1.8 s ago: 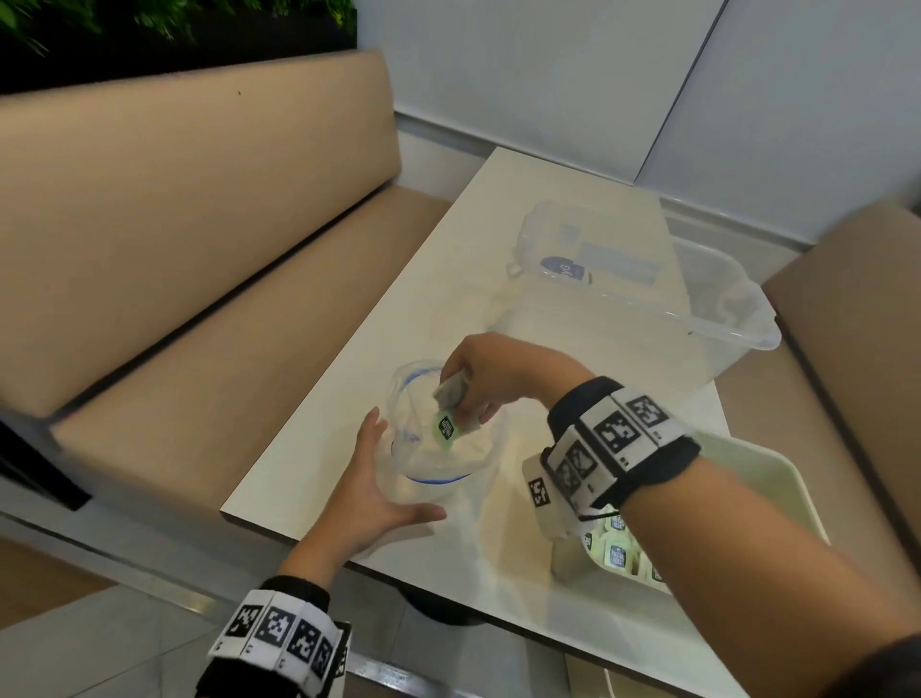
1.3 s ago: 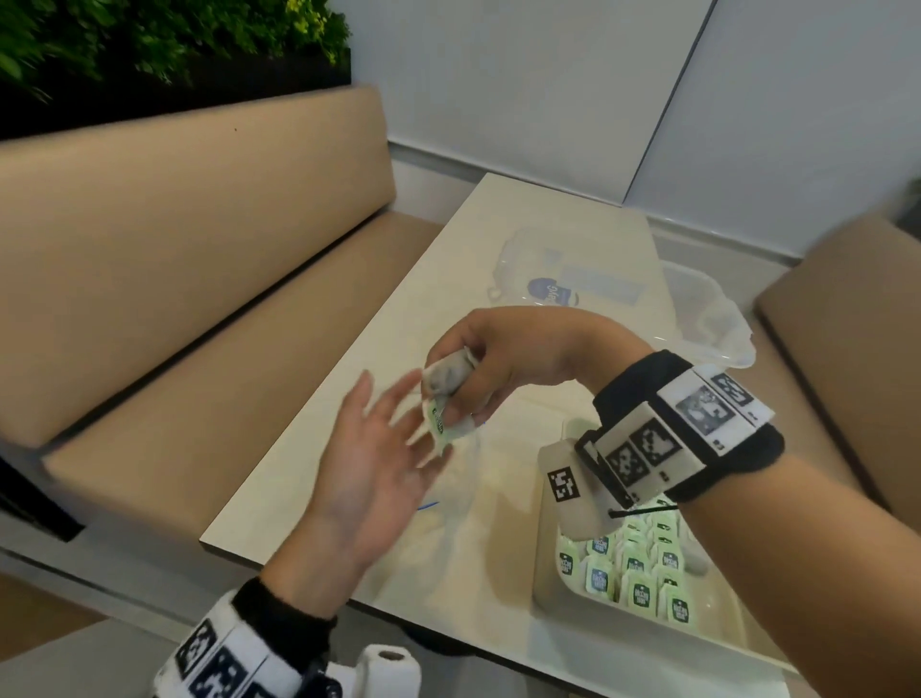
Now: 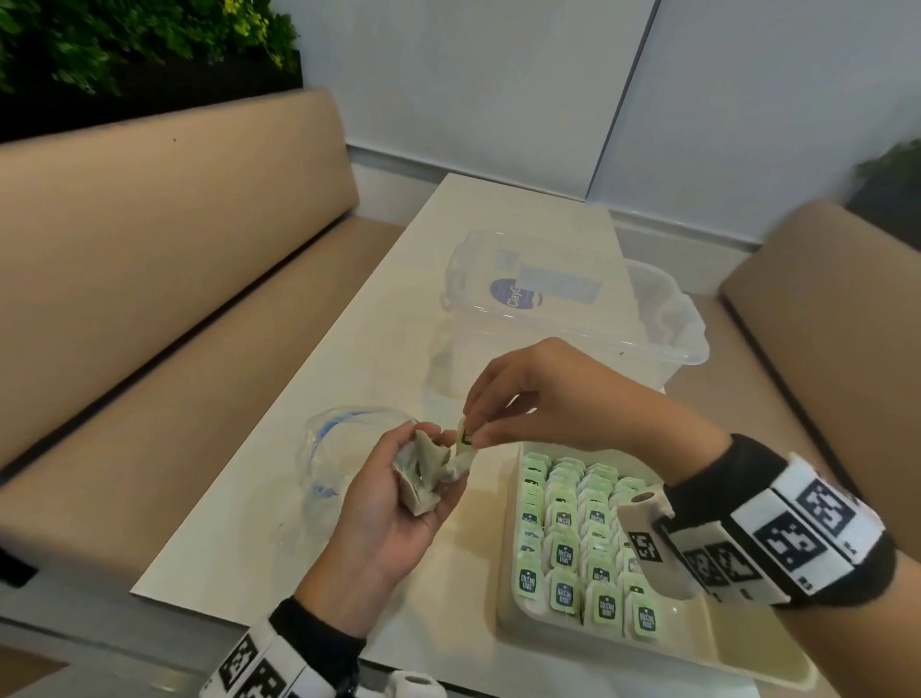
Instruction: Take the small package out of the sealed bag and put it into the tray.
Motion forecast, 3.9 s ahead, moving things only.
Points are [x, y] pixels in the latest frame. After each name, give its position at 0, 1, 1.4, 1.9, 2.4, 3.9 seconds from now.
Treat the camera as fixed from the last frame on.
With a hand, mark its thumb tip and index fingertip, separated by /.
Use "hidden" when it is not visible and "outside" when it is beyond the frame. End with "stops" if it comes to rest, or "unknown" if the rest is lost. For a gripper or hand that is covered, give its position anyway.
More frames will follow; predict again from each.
small tea packet with green label: [460, 455] [614, 454] [693, 586] [665, 556] [691, 562] [691, 562]
small tea packet with green label: [419, 474] [487, 515] [479, 521] [480, 517] [496, 505] [499, 493]
left hand: [424, 419]/[439, 430] [511, 449]/[534, 460] [493, 460]/[534, 494] [474, 448]/[533, 496] [477, 438]/[544, 467] [564, 508]/[563, 487]
right hand: [472, 439]/[464, 428] [657, 437]/[620, 449] [724, 551]/[694, 572] [698, 528]/[663, 540] [534, 501]/[517, 465] [558, 445]/[524, 457]

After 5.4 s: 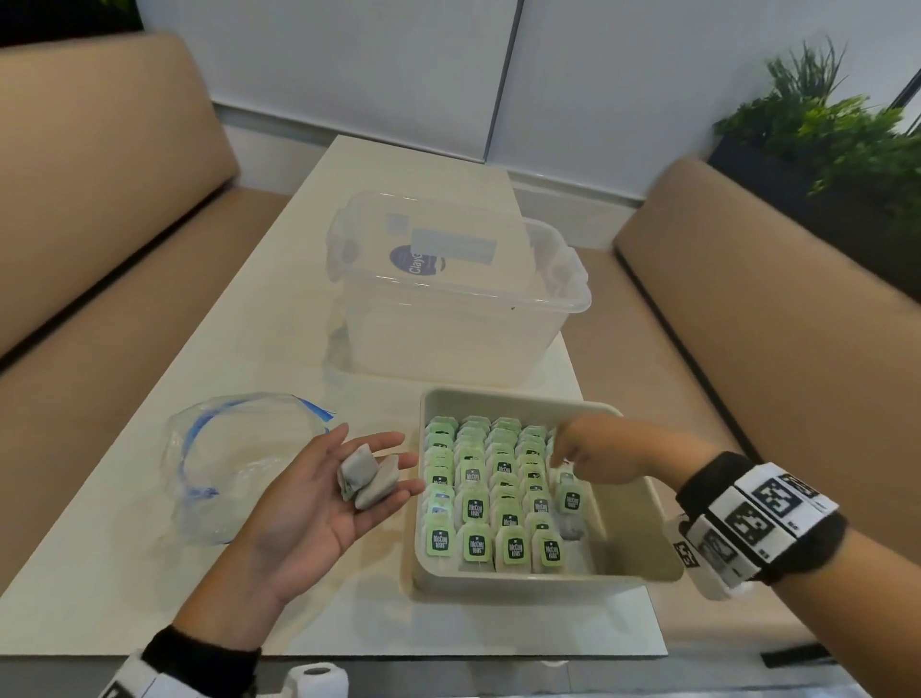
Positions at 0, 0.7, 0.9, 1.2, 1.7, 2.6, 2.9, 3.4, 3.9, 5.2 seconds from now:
small tea packet with green label: [377, 484] [389, 436] [383, 433] [397, 444] [403, 444] [550, 463] [597, 543] [573, 520] hidden hidden
small tea packet with green label: [355, 469] [350, 474] [346, 469] [339, 462] [319, 434] [352, 489] [361, 504] [381, 484] [417, 451] [582, 509]
left hand: [354, 424]/[407, 439] [377, 463]/[397, 424] [386, 448]/[383, 427] [386, 451]/[389, 450] [394, 423]/[379, 412] [395, 478]/[404, 480] [375, 475]/[404, 472] [382, 488]/[402, 452] [401, 432]/[435, 413] [376, 517]/[374, 550]
right hand: [575, 457]/[545, 465] [408, 423]/[397, 402] [408, 431]/[396, 413] [378, 464]/[371, 409] [404, 431]/[382, 386] [566, 442]/[549, 457] [606, 503]/[586, 533] [601, 475]/[564, 494] [410, 476]/[401, 440] [613, 481]/[585, 507]

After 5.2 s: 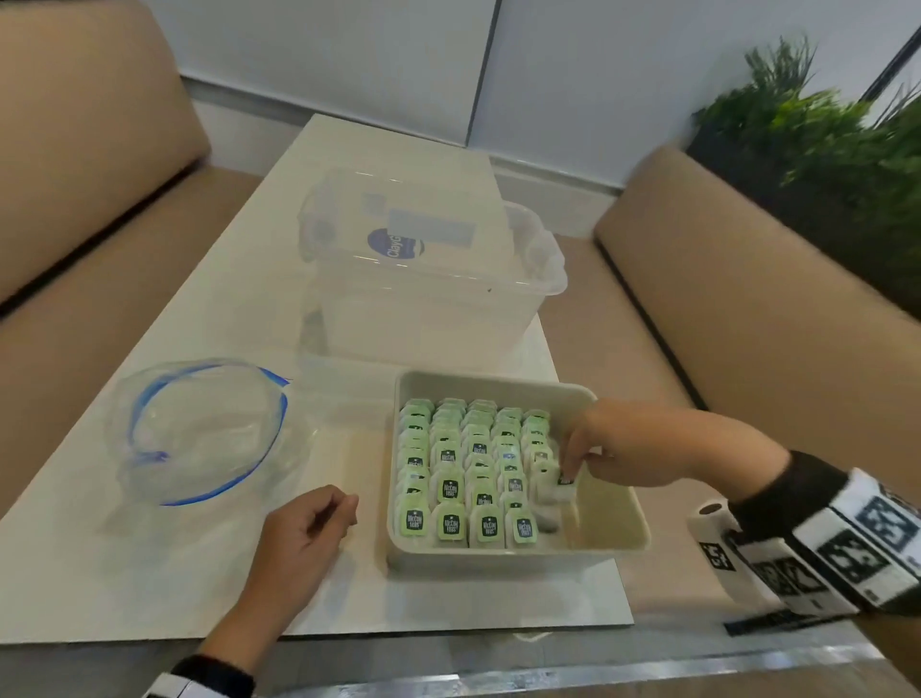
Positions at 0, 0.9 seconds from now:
small tea packet with green label: [555, 486] [554, 513]
left hand: [351, 498]/[349, 530] [342, 539]/[328, 499]
right hand: [585, 458]/[558, 484] [567, 449]/[534, 464]

